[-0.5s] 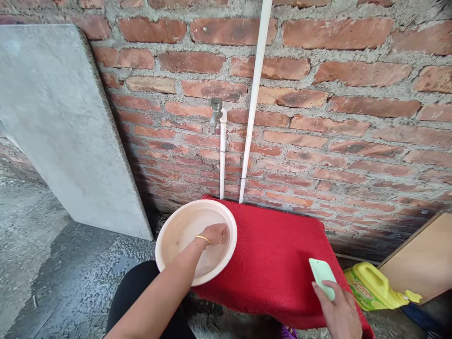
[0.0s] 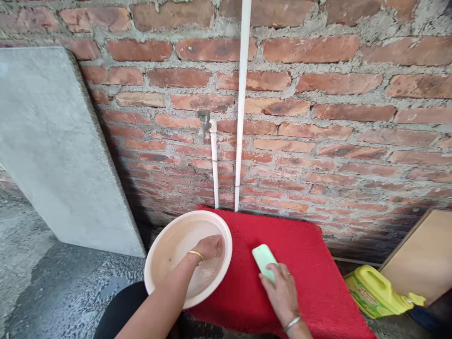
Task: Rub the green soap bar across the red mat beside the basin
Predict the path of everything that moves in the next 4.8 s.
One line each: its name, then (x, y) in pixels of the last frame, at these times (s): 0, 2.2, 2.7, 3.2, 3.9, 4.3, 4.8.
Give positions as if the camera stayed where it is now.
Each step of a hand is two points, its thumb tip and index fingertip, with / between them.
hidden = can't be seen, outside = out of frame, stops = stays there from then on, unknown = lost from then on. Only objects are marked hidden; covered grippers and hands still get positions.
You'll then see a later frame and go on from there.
pale green soap bar: (266, 264) (355, 307) (266, 267) (297, 259) (242, 233) (329, 245) (246, 224)
right hand: (267, 275)/(268, 271) (346, 314)/(350, 313) (269, 280)/(268, 274) (282, 261)/(284, 260) (243, 241)/(245, 238) (318, 242)/(322, 245) (245, 231)/(247, 226)

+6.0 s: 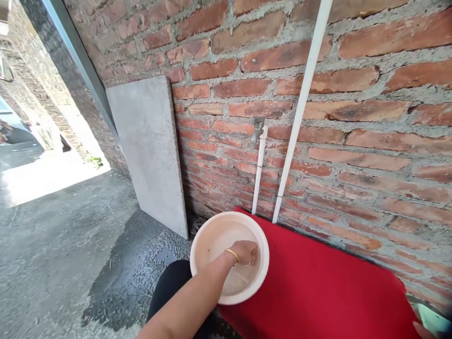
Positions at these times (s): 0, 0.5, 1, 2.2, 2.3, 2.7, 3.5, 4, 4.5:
pale green soap bar: (311, 252) (283, 242) (364, 274) (301, 271) (340, 289) (277, 267) (272, 271) (325, 295) (377, 332)

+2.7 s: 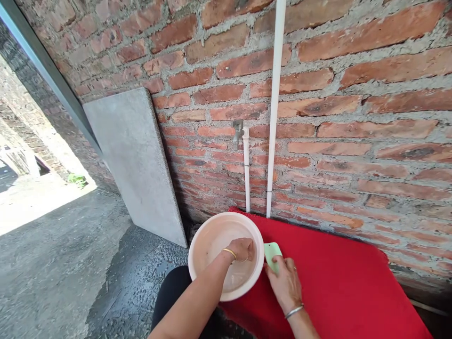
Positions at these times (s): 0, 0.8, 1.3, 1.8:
pale green soap bar: (274, 258) (270, 263) (318, 276) (365, 301)
right hand: (268, 263)/(272, 262) (266, 270)/(269, 268) (309, 284)/(315, 285) (350, 300)/(357, 303)

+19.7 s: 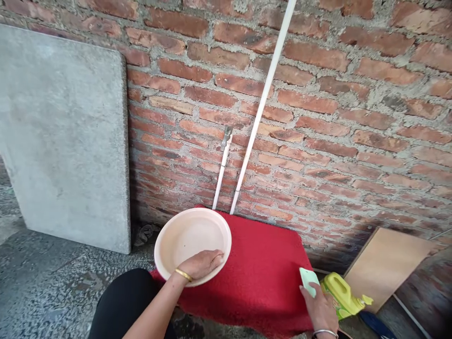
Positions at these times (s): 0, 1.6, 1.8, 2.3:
pale green soap bar: hidden (292, 282) (235, 278) (302, 286)
left hand: (223, 260)/(222, 259) (207, 269)/(211, 261) stops

